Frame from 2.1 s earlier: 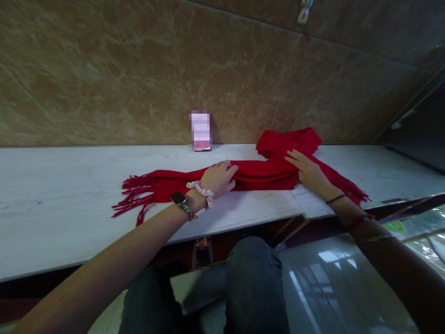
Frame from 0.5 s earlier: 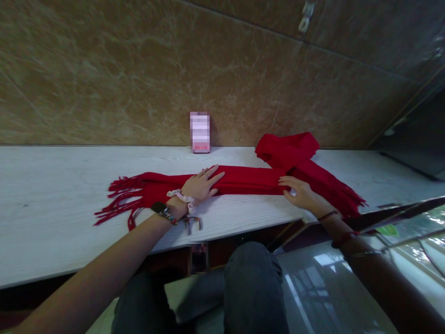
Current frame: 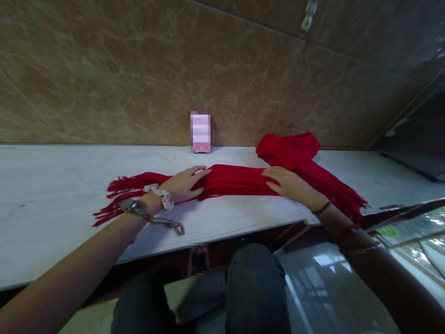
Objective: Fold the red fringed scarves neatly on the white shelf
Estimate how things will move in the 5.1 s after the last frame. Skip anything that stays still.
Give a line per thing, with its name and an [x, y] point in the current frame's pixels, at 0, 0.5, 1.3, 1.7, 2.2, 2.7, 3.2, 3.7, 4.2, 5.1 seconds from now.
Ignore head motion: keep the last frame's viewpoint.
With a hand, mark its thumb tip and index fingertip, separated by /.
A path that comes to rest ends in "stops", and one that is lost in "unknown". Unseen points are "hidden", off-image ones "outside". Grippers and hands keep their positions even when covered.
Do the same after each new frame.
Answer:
red fringed scarf: [217, 181] [213, 181] [210, 182] [210, 183] [214, 184] [214, 185] [207, 183] [213, 180] [216, 181] [217, 180]
left hand: [205, 188]/[211, 172] [185, 182]/[190, 180] [149, 192]/[164, 191] [146, 197]/[162, 194] [210, 192]/[215, 173] [212, 198]/[221, 175] [145, 184]/[169, 177] [140, 178]/[152, 177] [139, 174]/[150, 173] [182, 193]/[183, 184]
right hand: [269, 182]/[260, 176] [266, 187]/[255, 183] [276, 189]/[259, 183] [276, 192]/[260, 187] [250, 197]/[243, 180] [238, 195]/[231, 179] [199, 196]/[192, 179] [205, 194]/[190, 184] [201, 190]/[188, 181] [202, 184]/[195, 183]

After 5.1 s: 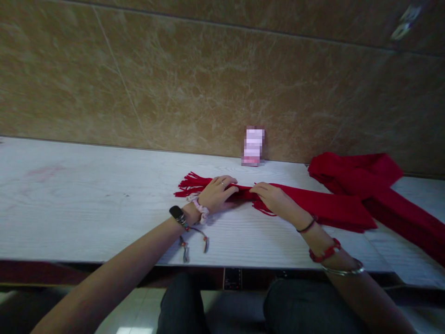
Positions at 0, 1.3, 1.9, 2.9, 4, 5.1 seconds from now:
left hand: [235, 202]/[236, 194] [240, 193]/[239, 194] [241, 192]/[240, 192] [231, 203]/[238, 203] [194, 198]/[204, 196] [213, 179]/[211, 181]
right hand: [256, 197]/[248, 194] [269, 195]/[263, 194] [285, 196]/[277, 192] [301, 209]/[291, 210] [218, 207]/[213, 200] [202, 199]/[201, 200]

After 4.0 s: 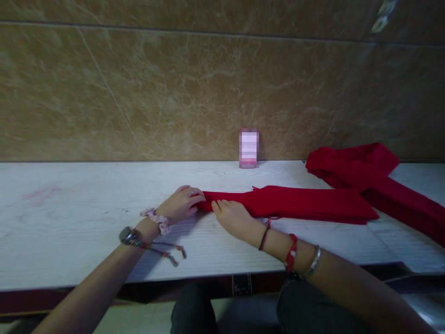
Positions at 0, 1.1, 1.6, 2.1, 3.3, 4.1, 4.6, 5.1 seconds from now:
red fringed scarf: [268, 202] [266, 202] [283, 184] [305, 198] [310, 201] [276, 198] [244, 192] [247, 191]
left hand: [195, 206]/[205, 203] [213, 185]/[210, 187] unknown
right hand: [219, 213]/[214, 206] [203, 207]/[202, 208] [311, 167]/[315, 153] [335, 183]/[339, 173] [333, 188]/[322, 178] [290, 189]/[284, 179] [252, 184]/[248, 178] [265, 184]/[262, 176]

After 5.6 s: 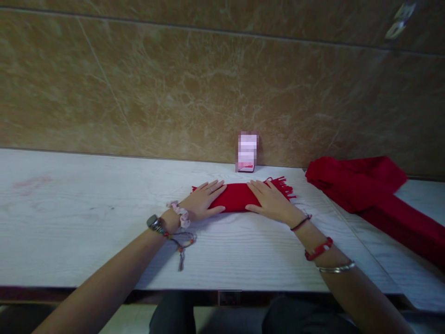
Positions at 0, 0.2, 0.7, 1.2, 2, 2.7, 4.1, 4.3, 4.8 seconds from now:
left hand: [224, 208]/[226, 187] [223, 208]/[225, 187] [231, 216]/[233, 189] [223, 211]/[230, 190] [211, 206]/[231, 193] [212, 211]/[223, 195] [221, 204]/[226, 201] [220, 204]/[225, 201] [220, 208]/[223, 208]
right hand: [245, 208]/[247, 185] [255, 212]/[257, 184] [247, 217]/[245, 184] [250, 214]/[247, 187] [254, 211]/[246, 189] [265, 209]/[249, 194] [258, 202]/[253, 201] stops

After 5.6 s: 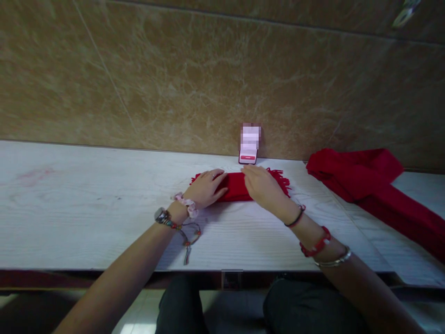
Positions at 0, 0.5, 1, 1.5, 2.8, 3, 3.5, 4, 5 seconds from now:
red fringed scarf: [236, 186] [240, 188] [234, 186] [241, 186] [232, 178] [231, 177] [229, 177] [231, 176] [217, 185]
left hand: [227, 188]/[227, 177] [228, 200]/[223, 176] [227, 194]/[226, 175] [230, 199]/[232, 181] [213, 180]/[220, 173] [214, 178]/[219, 171] [213, 173]/[216, 168] [210, 169]/[219, 161] [171, 189]/[179, 173]
right hand: [245, 179]/[239, 173] [256, 183]/[255, 174] [241, 187]/[240, 172] [251, 192]/[252, 176] [281, 169]/[276, 167] [275, 174]/[274, 168] [260, 190]/[262, 187] [271, 180]/[267, 176] [291, 192]/[282, 187]

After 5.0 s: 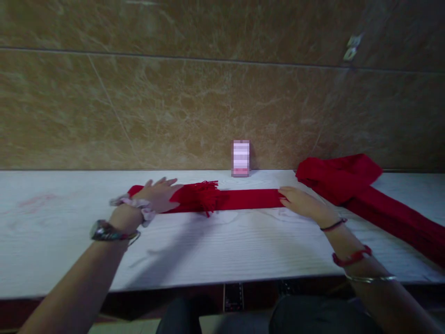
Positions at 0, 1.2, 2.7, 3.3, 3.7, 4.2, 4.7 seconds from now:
red fringed scarf: [212, 199] [202, 197] [204, 199] [201, 199] [202, 197] [210, 197] [218, 196]
left hand: [168, 206]/[176, 190] [233, 200]/[235, 193] [171, 183]/[169, 181] [168, 177]/[166, 176] [165, 175]/[163, 175] [198, 189]/[195, 180] [224, 208]/[229, 192]
right hand: [283, 201]/[274, 196] [261, 199]/[257, 190] [188, 203]/[185, 199] [203, 197]/[191, 189] [215, 182]/[209, 183] [280, 195]/[270, 193] [281, 193]/[269, 191]

